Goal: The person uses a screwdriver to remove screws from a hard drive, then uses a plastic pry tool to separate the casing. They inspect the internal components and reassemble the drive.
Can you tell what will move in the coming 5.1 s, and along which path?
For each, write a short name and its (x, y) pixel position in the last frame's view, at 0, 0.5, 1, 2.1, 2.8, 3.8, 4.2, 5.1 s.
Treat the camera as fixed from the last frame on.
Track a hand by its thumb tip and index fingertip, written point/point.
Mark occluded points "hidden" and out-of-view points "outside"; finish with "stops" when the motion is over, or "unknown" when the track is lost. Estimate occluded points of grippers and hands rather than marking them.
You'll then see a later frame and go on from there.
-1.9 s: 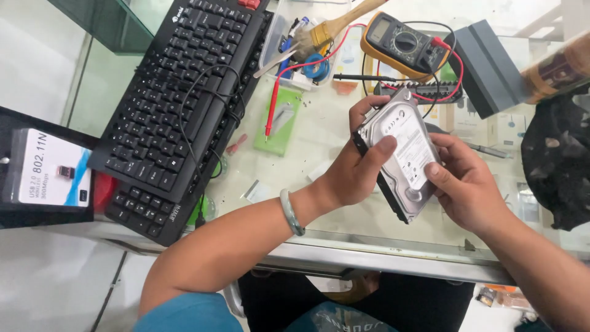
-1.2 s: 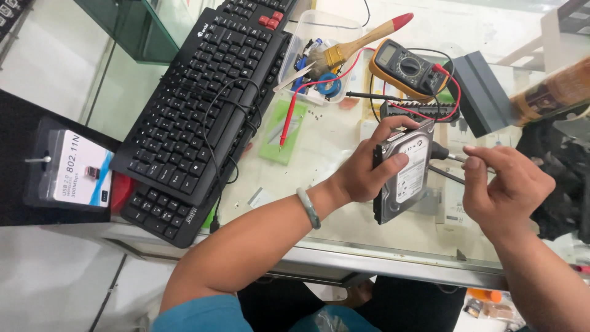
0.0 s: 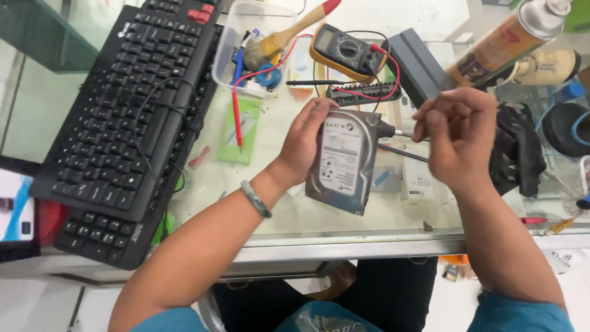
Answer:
silver 3.5-inch hard drive: (342, 160) (344, 169) (348, 165) (356, 179) (345, 170) (334, 172) (334, 180) (340, 175)
metal tweezers: (426, 118) (401, 165) (397, 171) (389, 123) (428, 100) (413, 138) (406, 140) (456, 182)
black flat spudger: (405, 154) (405, 154) (405, 154) (405, 154) (405, 154) (398, 150) (391, 141) (423, 160)
left hand: (326, 103)/(335, 112) (329, 105)/(338, 122) (330, 106)/(338, 119) (344, 132)/(337, 146) (337, 116)/(330, 134) (327, 103)/(335, 125) (335, 111)/(340, 130) (333, 107)/(342, 125)
right hand: (436, 111)/(449, 100) (405, 165)/(402, 155) (393, 166)/(395, 160) (394, 128)/(395, 128) (432, 101)/(421, 107) (407, 155)/(411, 139) (403, 146)/(398, 142) (408, 165)/(433, 157)

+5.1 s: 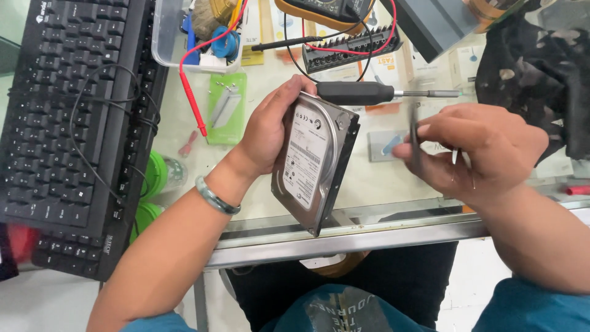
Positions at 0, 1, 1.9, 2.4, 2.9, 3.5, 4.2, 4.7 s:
silver 3.5-inch hard drive: (315, 162) (320, 162) (324, 146) (318, 133) (319, 131) (321, 131) (321, 148) (321, 149)
metal tweezers: (463, 161) (471, 205) (459, 160) (470, 123) (456, 133) (479, 123) hidden hidden
black flat spudger: (414, 138) (437, 174) (424, 135) (425, 101) (421, 109) (435, 96) outside hidden
left hand: (296, 77)/(312, 99) (298, 78)/(317, 100) (290, 74)/(308, 93) (272, 67)/(291, 81) (274, 68)/(292, 85) (273, 67)/(294, 85) (294, 79)/(302, 99) (294, 79)/(310, 99)
right hand: (396, 145)/(429, 131) (430, 179)/(422, 157) (421, 130)/(415, 128) (429, 97)/(413, 90) (426, 104)/(414, 98) (450, 88)/(430, 89) outside (196, 39)/(188, 50)

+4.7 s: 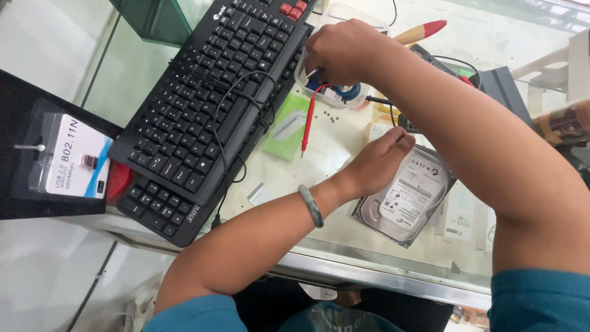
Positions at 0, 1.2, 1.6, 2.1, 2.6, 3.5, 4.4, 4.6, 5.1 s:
silver 3.5-inch hard drive: (408, 195) (405, 189) (408, 191) (408, 190) (408, 186) (409, 184) (400, 172) (401, 172) (409, 174)
metal tweezers: hidden (563, 190) (523, 223) hidden hidden (497, 215) (496, 219) (496, 222) hidden
blue plastic pry tool: hidden (530, 174) (504, 200) (488, 202) (489, 192) (484, 190) (477, 198) (476, 202) (475, 207)
left hand: (410, 135)/(409, 153) (398, 127)/(404, 143) (401, 128)/(406, 145) (402, 128)/(407, 147) (400, 126)/(403, 144) (396, 127)/(401, 141) (379, 116)/(385, 131) (381, 119)/(385, 133) (387, 122)/(390, 139)
right hand: (323, 72)/(309, 77) (537, 170)/(514, 171) (496, 193)/(489, 192) (482, 196)/(476, 191) (483, 185)/(472, 183) (482, 183)/(467, 184) (472, 188)/(458, 189) (466, 195)/(455, 192) (460, 203)/(449, 195)

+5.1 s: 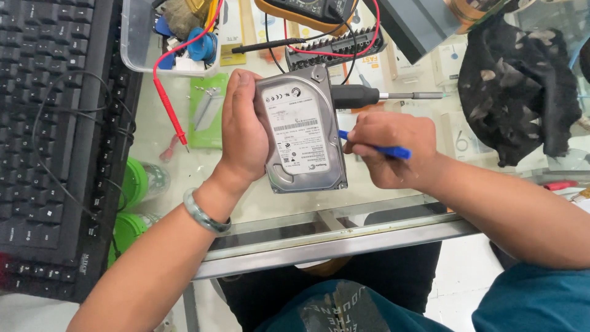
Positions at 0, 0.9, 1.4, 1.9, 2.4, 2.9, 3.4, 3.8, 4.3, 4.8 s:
silver 3.5-inch hard drive: (301, 129) (305, 134) (306, 135) (305, 137) (306, 133) (312, 143) (304, 156) (303, 156) (302, 154) (307, 144)
metal tweezers: hidden hidden (420, 139) (413, 166) (421, 144) (429, 121) (365, 146) (362, 149) (357, 157) (357, 146)
blue plastic pry tool: (374, 145) (371, 141) (389, 118) (385, 141) (373, 134) (396, 94) (358, 133) (369, 123) stops
left hand: (244, 77)/(262, 95) (249, 79)/(267, 99) (248, 78)/(267, 96) (249, 77)/(268, 94) (249, 79)/(269, 95) (258, 83)/(276, 103) (259, 81)/(281, 104) (258, 80)/(279, 99) (257, 79)/(279, 101) (262, 80)/(275, 104)
right hand: (353, 148)/(344, 141) (356, 140)/(346, 134) (381, 118)/(362, 116) (371, 139)/(359, 133) (354, 131)/(346, 129) (395, 96)/(380, 86) (353, 148)/(386, 146) (386, 114)/(382, 106) (368, 153)/(369, 152) (372, 146)/(372, 146)

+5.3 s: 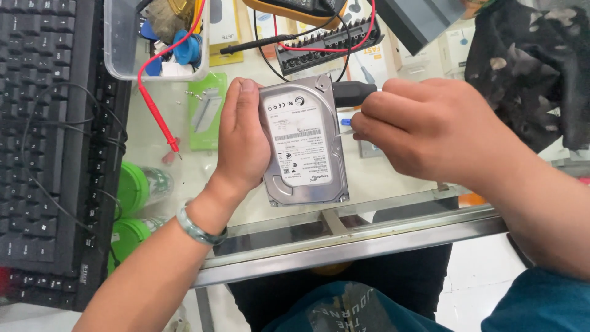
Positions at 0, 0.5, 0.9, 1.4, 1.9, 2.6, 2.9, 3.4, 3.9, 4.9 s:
silver 3.5-inch hard drive: (303, 141) (310, 157) (310, 156) (311, 156) (311, 155) (311, 153) (323, 183) (314, 182) (322, 215) (330, 225)
metal tweezers: (386, 121) (421, 91) (372, 140) (365, 141) (366, 141) (356, 138) (355, 142) (354, 148) (353, 154) (349, 163)
left hand: (248, 82)/(257, 110) (263, 89)/(281, 112) (262, 90)/(279, 112) (262, 91)/(280, 112) (262, 91)/(278, 113) (258, 92)/(268, 121) (289, 109)/(297, 134) (268, 98)/(292, 113) (302, 158)/(309, 140) (293, 175)/(297, 157)
right hand: (363, 112)/(374, 124) (400, 73)/(409, 80) (381, 133)/(382, 131) (376, 133)/(377, 132) (372, 132)/(382, 133) (369, 116)/(398, 132) (430, 34)/(442, 42) (339, 170)/(316, 112) (336, 194)/(337, 147) (339, 200)/(326, 152)

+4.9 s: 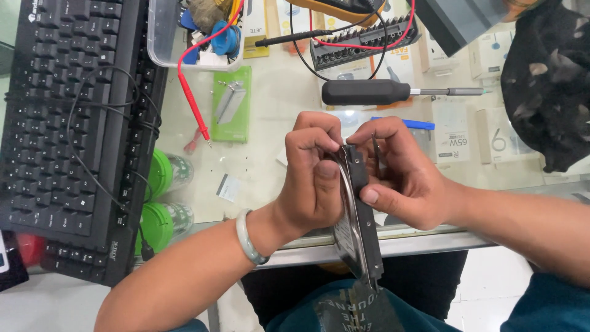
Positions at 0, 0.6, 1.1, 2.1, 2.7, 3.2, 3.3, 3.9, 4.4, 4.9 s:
silver 3.5-inch hard drive: (358, 216) (359, 212) (358, 215) (358, 205) (323, 202) (316, 188) (318, 186) (329, 183) (344, 176) (343, 176)
metal tweezers: (378, 157) (378, 158) (381, 157) (380, 143) (379, 134) (372, 136) (379, 132) (390, 131) (416, 120) (414, 119)
left hand: (328, 162)/(330, 146) (326, 160)/(324, 148) (326, 160)/(322, 156) (333, 148)/(326, 143) (332, 128)/(338, 126) (336, 120)/(335, 113) (337, 119)/(334, 112) (342, 120)/(348, 116) (342, 156)/(365, 122) (342, 154)/(359, 134)
right hand: (366, 193)/(355, 145) (362, 201)/(346, 142) (366, 200)/(350, 146) (366, 185)/(349, 138) (336, 165)/(354, 137) (338, 166)/(353, 149) (343, 151)/(359, 149) (349, 147)/(368, 150) (363, 140)/(383, 144) (360, 139)/(382, 143)

